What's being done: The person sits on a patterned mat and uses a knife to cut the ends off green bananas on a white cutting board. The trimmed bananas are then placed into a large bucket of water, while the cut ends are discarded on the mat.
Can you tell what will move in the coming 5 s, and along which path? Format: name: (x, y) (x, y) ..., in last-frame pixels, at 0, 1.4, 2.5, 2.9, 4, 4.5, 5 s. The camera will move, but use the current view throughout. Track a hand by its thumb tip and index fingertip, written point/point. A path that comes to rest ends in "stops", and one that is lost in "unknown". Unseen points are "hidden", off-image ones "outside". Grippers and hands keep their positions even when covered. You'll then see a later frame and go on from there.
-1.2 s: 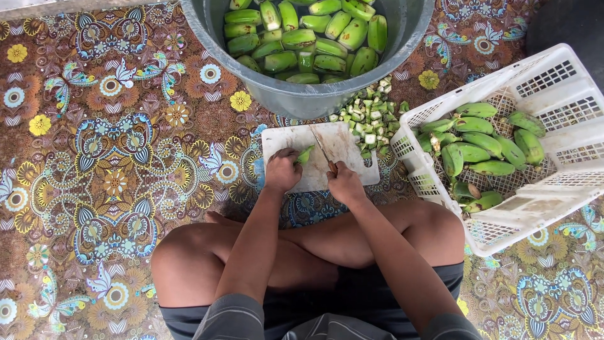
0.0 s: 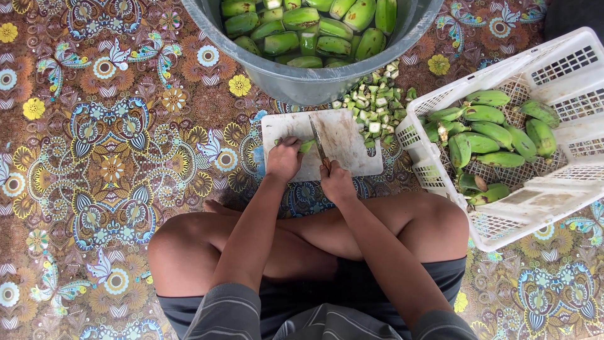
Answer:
kitchen knife: (319, 144) (311, 145) (313, 153) (312, 156) (335, 143) stops
green banana: (300, 147) (298, 146) (297, 146) (295, 144) (307, 156) (311, 156) (317, 147)
left hand: (301, 156)/(300, 143) (302, 155)/(301, 143) (303, 153)/(302, 142) (301, 153)/(299, 141) (306, 163)/(309, 152) (321, 161)/(295, 165) (315, 159)/(312, 145)
right hand: (324, 173)/(328, 172) (318, 165)/(322, 172) (318, 173)/(323, 181) (316, 173)/(322, 181) (338, 161)/(342, 165) stops

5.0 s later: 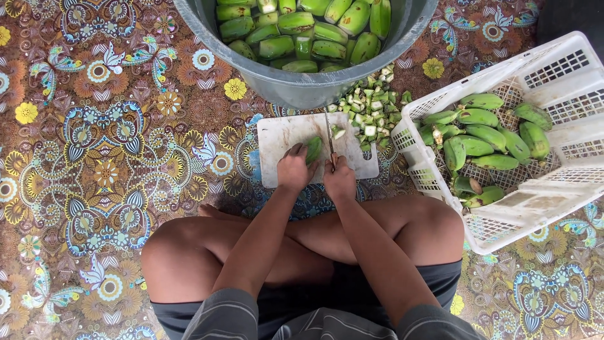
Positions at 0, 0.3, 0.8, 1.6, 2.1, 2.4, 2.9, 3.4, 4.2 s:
kitchen knife: (330, 142) (319, 143) (312, 148) (314, 150) (314, 151) (313, 148) (312, 150) (311, 147) (341, 140)
small banana tip: hidden hidden hidden hidden hidden hidden hidden (314, 145) (343, 121)
left hand: (311, 162)/(308, 149) (304, 159)/(311, 147) (305, 158)/(306, 146) (306, 159)/(305, 146) (306, 158)/(305, 146) (307, 158)/(305, 145) (306, 158)/(304, 145) (305, 158)/(302, 145) (304, 162)/(294, 137)
right hand: (331, 160)/(334, 165) (325, 162)/(327, 170) (318, 169)/(322, 176) (319, 170)/(323, 177) (320, 172)/(324, 178) (318, 167)/(323, 173) (319, 170)/(324, 177) (318, 163)/(322, 170) (339, 159)/(346, 165)

